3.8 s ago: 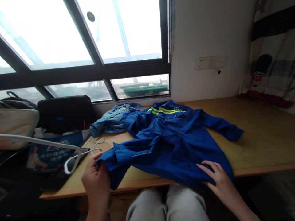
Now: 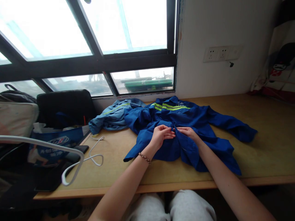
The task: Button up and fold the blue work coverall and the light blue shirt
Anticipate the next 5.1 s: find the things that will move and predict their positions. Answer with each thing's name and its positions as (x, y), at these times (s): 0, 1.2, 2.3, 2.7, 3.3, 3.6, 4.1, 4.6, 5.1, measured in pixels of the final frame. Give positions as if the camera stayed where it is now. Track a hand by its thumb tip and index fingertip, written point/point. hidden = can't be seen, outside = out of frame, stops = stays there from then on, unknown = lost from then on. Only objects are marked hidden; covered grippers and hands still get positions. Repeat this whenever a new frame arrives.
left hand: (171, 128)/(170, 130) (171, 132)/(168, 132) (174, 131)/(172, 124) (173, 130)/(173, 128) (173, 131)/(170, 131) (169, 130)/(166, 130) (167, 134)/(166, 126) (169, 133)/(166, 124) (182, 145)/(181, 141)

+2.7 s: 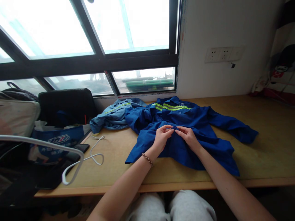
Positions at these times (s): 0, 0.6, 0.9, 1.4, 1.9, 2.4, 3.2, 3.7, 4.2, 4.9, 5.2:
left hand: (175, 130)/(174, 128) (174, 131)/(171, 131) (170, 130)/(167, 130) (168, 134)/(167, 126) (170, 133)/(167, 124) (183, 145)/(181, 141) (174, 128)/(172, 128) (173, 127)/(172, 129) (175, 129)/(174, 130) (172, 131)/(171, 130) (170, 131)/(169, 131)
right hand: (176, 131)/(173, 128) (176, 132)/(172, 129) (171, 141)/(169, 134) (172, 148)/(169, 139) (180, 129)/(181, 127) (188, 123)/(187, 123) (178, 129)/(176, 129) (181, 127)/(179, 129) (180, 130)/(178, 129) (174, 134)/(176, 131) (173, 135)/(175, 130)

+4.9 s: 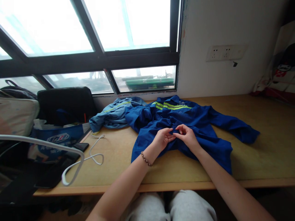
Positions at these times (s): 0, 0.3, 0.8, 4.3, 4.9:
blue work coverall with reflective stripes: (180, 130) (179, 129) (180, 129) (185, 139) (186, 136)
left hand: (172, 130)/(172, 130) (170, 131)/(170, 130) (172, 130)/(168, 127) (147, 118)/(144, 114) (149, 119)/(147, 117)
right hand: (174, 134)/(176, 130) (174, 135)/(176, 130) (174, 133)/(176, 125) (235, 114)/(241, 116) (267, 92)/(262, 97)

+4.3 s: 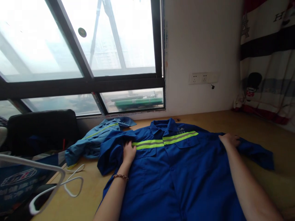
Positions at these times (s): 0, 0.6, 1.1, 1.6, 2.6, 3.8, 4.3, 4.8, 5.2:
left hand: (134, 145)/(131, 139) (136, 145)/(135, 142) (137, 145)/(135, 142) (136, 145)/(135, 141) (155, 162)/(156, 152) unknown
right hand: (220, 134)/(226, 135) (240, 117)/(237, 121) (226, 123)/(227, 123) (243, 121)/(239, 119) (196, 127)/(189, 125) unknown

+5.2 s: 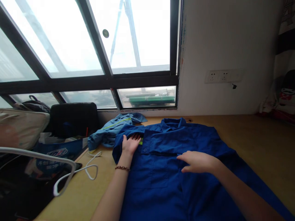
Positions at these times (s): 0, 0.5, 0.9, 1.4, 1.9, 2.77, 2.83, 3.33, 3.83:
left hand: (126, 134)/(134, 131) (133, 134)/(136, 128) (168, 146)/(180, 148) (151, 139)/(153, 133) (149, 139)/(148, 133) (146, 139)/(145, 136) (146, 139)/(146, 136) (147, 141)/(144, 135) (143, 140)/(142, 140)
right hand: (183, 173)/(176, 161) (170, 161)/(165, 150) (186, 130)/(184, 124) (219, 135)/(214, 132) (217, 130)/(209, 122) unknown

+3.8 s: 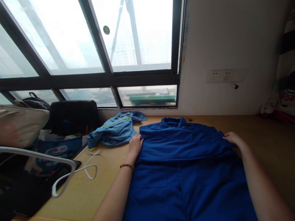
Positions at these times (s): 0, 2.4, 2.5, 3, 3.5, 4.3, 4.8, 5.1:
blue work coverall with reflective stripes: (182, 166) (181, 159) (182, 153) (194, 168) (190, 190) (187, 192) (189, 197) (189, 196)
left hand: (143, 139)/(142, 139) (146, 112)/(144, 111) (146, 104)/(144, 102) (133, 141)/(132, 134) (118, 202)/(120, 168) (116, 219)/(127, 208) outside outside

